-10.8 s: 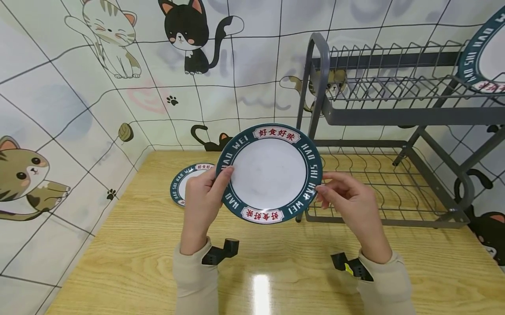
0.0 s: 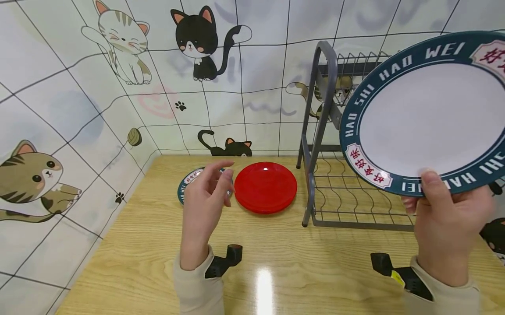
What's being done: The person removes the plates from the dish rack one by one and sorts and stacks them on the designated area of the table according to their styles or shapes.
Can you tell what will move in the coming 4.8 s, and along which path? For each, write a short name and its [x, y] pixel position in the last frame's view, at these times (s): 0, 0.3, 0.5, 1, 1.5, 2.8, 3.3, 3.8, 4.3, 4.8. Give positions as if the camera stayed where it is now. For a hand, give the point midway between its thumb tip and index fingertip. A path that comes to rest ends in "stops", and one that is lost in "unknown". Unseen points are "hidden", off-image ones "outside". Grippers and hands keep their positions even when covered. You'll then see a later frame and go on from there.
white plate with teal lettered rim: hidden [400, 128] [370, 135] [313, 159] [287, 157] [243, 164] [231, 170] [224, 173] [216, 177] [208, 185]
left hand: [235, 167] [244, 174] [254, 183] [267, 193] [254, 192] [210, 171] [206, 175] [198, 177] [192, 180] [183, 187]

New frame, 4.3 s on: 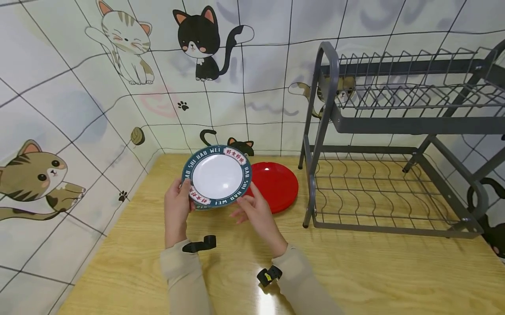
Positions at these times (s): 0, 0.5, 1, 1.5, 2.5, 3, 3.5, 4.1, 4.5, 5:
white plate with teal lettered rim: [217, 177] [209, 185] stops
left hand: [193, 180] [185, 186] [184, 190] [184, 189] [183, 191] stops
right hand: [246, 186] [234, 195] [231, 198] [229, 197] [229, 200] stops

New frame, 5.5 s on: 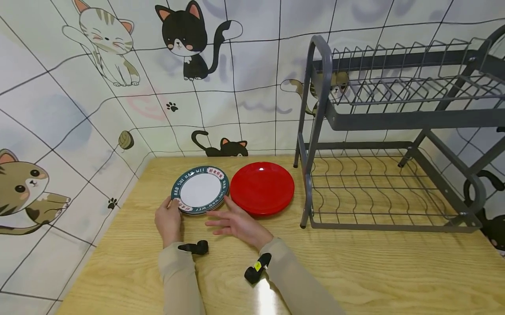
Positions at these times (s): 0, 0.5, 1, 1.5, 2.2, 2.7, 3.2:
left hand: [175, 197] [175, 197] [175, 197] [175, 197] [175, 197] [174, 196] [180, 187]

